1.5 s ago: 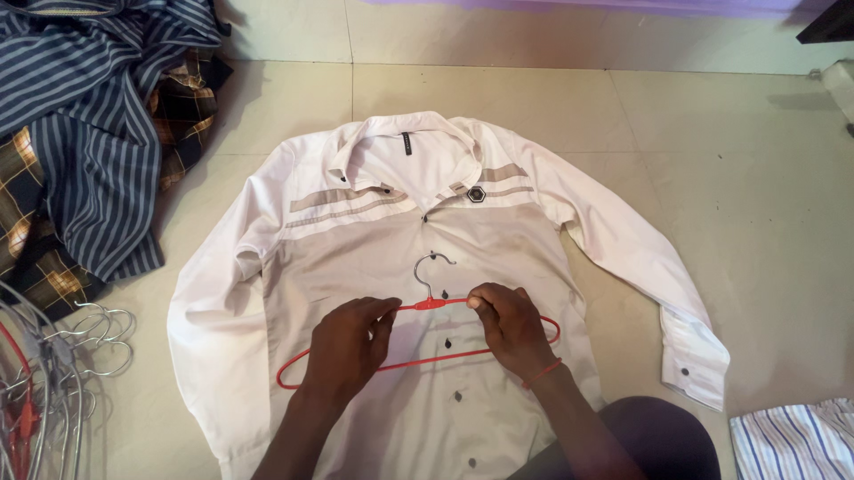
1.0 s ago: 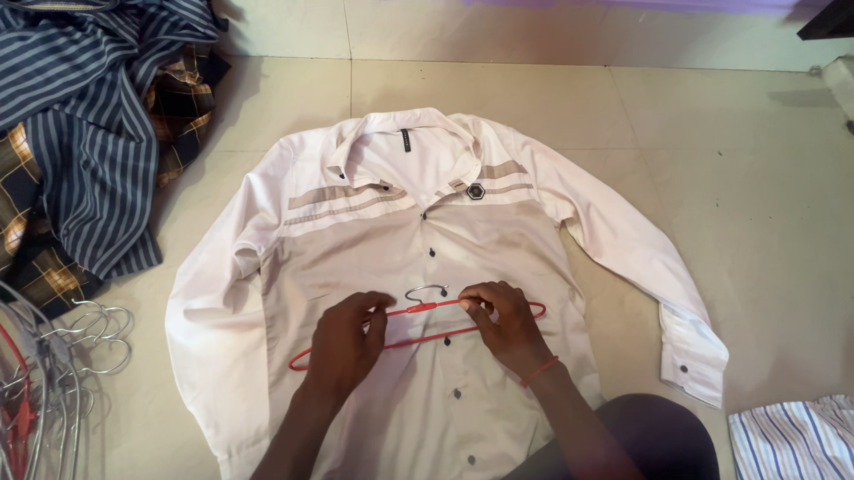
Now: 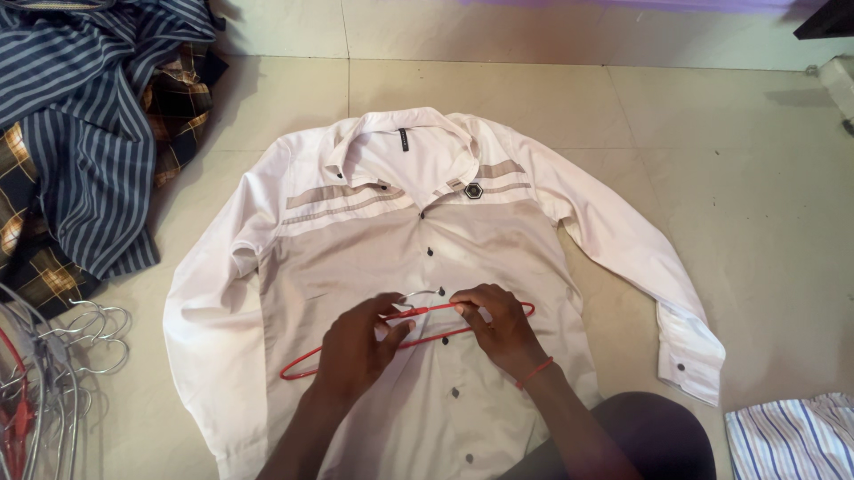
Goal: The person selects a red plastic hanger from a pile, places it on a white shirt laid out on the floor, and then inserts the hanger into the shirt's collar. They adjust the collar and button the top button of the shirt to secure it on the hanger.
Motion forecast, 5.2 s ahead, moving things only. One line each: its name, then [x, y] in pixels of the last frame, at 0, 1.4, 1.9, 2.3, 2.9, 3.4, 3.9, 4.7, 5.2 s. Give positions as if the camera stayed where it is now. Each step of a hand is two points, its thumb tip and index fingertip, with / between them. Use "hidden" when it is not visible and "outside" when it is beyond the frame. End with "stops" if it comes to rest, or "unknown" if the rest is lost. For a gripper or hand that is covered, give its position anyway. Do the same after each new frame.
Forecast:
red hanger with metal hook: [416, 324] [425, 342] [411, 346] [445, 265] [458, 251] [456, 255] [457, 257] [476, 292] [479, 294]
left hand: [408, 325]/[400, 305] [408, 309]/[406, 280] [416, 312]/[408, 301] [433, 324]/[432, 309] [410, 314]/[404, 301] [393, 311]/[402, 300] [410, 307]/[412, 288] [412, 326]/[424, 298] [410, 321]/[428, 301]
right hand: [459, 307]/[456, 304] [440, 323]/[443, 320] [433, 332]/[432, 326] [459, 299]/[464, 289] [457, 303]/[459, 287] [456, 302]/[455, 291] [458, 303]/[458, 289] [455, 304]/[447, 291] [457, 302]/[452, 293]

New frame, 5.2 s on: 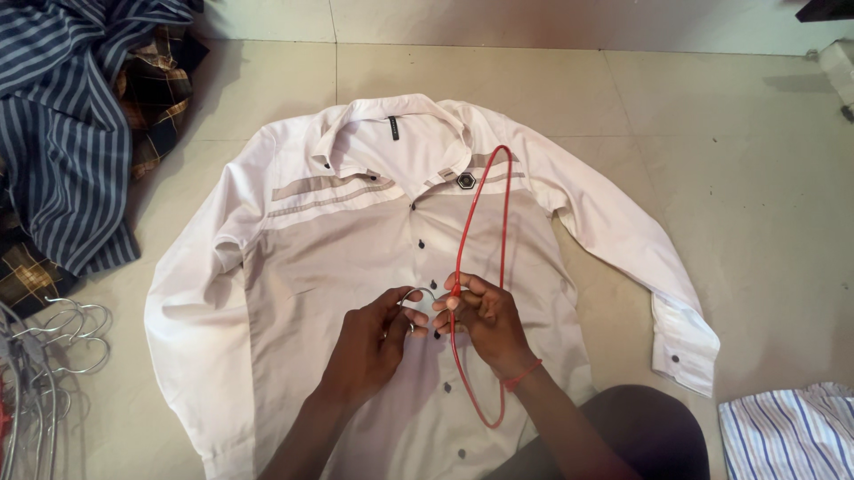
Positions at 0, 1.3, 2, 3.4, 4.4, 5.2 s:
red hanger with metal hook: [472, 288] [430, 296] [429, 298] [440, 278] [401, 338] [414, 332]
left hand: [401, 317]/[420, 296] [369, 308]/[372, 294] [375, 312]/[377, 295] [376, 302]/[397, 293] [346, 271]/[361, 288] [364, 277]/[369, 274]
right hand: [450, 297]/[445, 287] [416, 334]/[447, 276] [409, 340]/[445, 278] [434, 319]/[457, 274] [479, 268]/[469, 271] [494, 266]/[487, 264]

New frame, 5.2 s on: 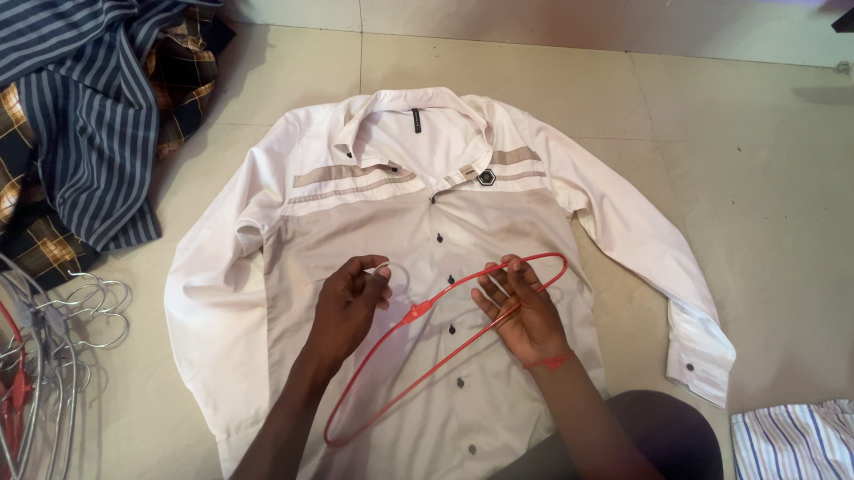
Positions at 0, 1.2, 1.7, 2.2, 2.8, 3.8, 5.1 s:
red hanger with metal hook: [432, 328] [462, 241] [464, 246] [466, 247] [463, 248] [461, 251] [428, 250]
left hand: [386, 270]/[389, 267] [348, 259]/[352, 251] [351, 260]/[355, 256] [354, 262]/[361, 259] [356, 264]/[358, 264] [353, 263]/[353, 265] [318, 273]/[323, 262]
right hand: [515, 266]/[508, 263] [592, 260]/[586, 246] [586, 269]/[584, 249] [586, 268]/[584, 248] [589, 267]/[581, 251] [596, 272]/[572, 288] [540, 283]/[551, 258]

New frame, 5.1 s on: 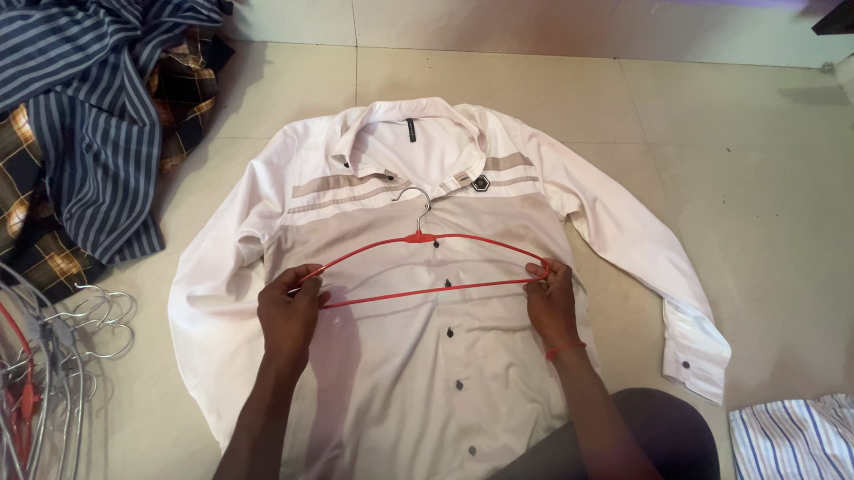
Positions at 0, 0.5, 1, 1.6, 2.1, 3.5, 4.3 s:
red hanger with metal hook: [422, 256] [411, 255] [415, 245] [401, 230] [365, 166] [401, 143] [382, 158]
white and beige long-sleeved shirt: [426, 277] [426, 277] [426, 277] [426, 277] [426, 277] [420, 218] [415, 231]
left hand: [314, 280]/[319, 269] [301, 280]/[293, 266] [349, 298]/[350, 291] [375, 284]/[365, 279] [372, 195]/[386, 199] [450, 150]/[458, 143] [399, 177]/[400, 177]
right hand: [533, 285]/[544, 261] [528, 273]/[534, 262] [520, 283]/[531, 270] [509, 282]/[517, 266] [481, 213]/[489, 198] [459, 125]/[464, 117] [404, 154]/[408, 130]

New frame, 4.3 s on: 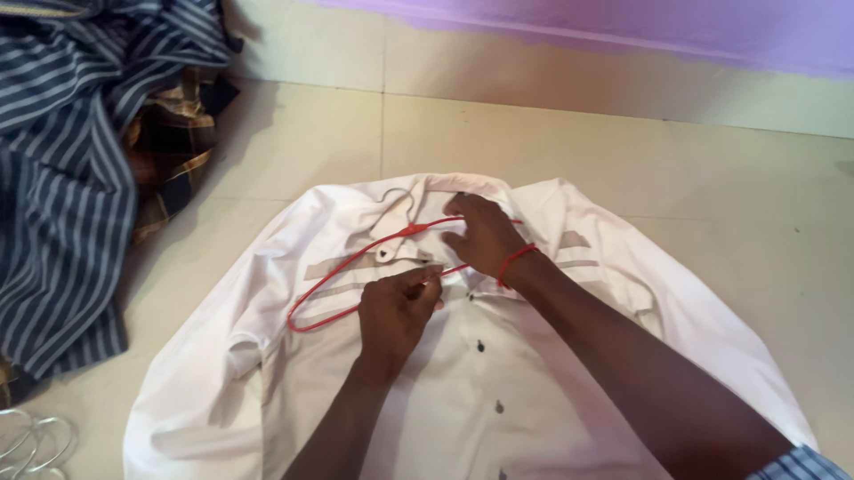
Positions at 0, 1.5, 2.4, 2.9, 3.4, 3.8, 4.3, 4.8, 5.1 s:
red hanger with metal hook: [418, 247] [471, 154] [465, 129] [457, 168] [453, 190] [481, 198] [463, 226] stops
white and beige long-sleeved shirt: [460, 353] [461, 337] [463, 332] [456, 334] [459, 339] [460, 343] [455, 345] stops
left hand: [443, 280]/[442, 276] [362, 149]/[364, 163] [364, 129]/[375, 144] [325, 79]/[381, 144] [355, 158]/[364, 180] [391, 193]/[393, 192] [392, 204]/[381, 182] [433, 274]/[429, 251] [419, 301]/[409, 298]
right hand: [442, 238]/[448, 209] [490, 146]/[493, 138] [490, 129]/[486, 129] [478, 171]/[464, 129] [548, 212]/[558, 213] [525, 160]/[541, 175] [505, 217]/[519, 212] [519, 233]/[542, 208] [481, 237]/[476, 231]

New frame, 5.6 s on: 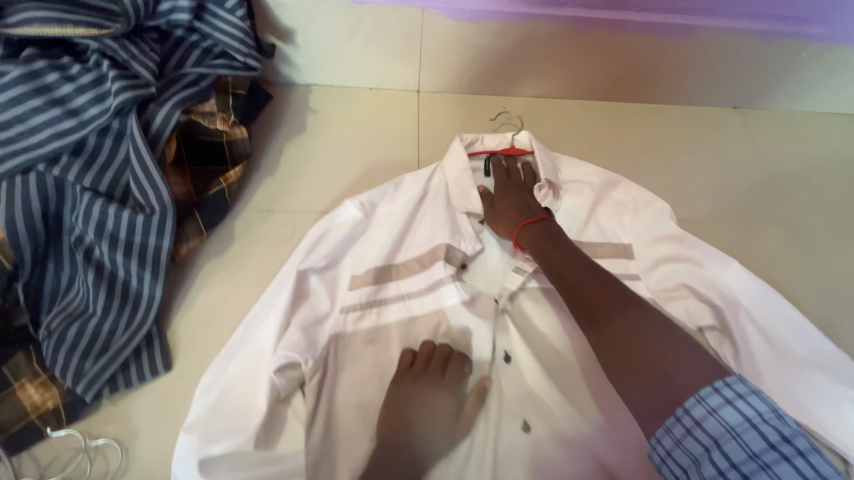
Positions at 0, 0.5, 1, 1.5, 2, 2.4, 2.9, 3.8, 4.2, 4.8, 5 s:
white and beige long-sleeved shirt: [491, 347] [487, 344] [494, 354] [495, 348] [491, 342] [490, 342] [492, 344] [501, 339] stops
left hand: [482, 388]/[464, 372] [474, 384]/[456, 368] [471, 379]/[456, 366] [501, 272]/[496, 264] [479, 204]/[478, 205] [482, 234]/[470, 221] [478, 253]/[467, 232] [498, 237]/[488, 236] [497, 236]/[487, 237] [492, 238]/[491, 238] [503, 243]/[497, 244]
right hand: [481, 191]/[495, 156] [476, 177]/[488, 159] [506, 286]/[527, 263] [497, 288]/[522, 259] [497, 283]/[519, 257] [497, 281]/[519, 257] [500, 283]/[520, 258] [516, 273]/[548, 235] [519, 247]/[520, 243] stops

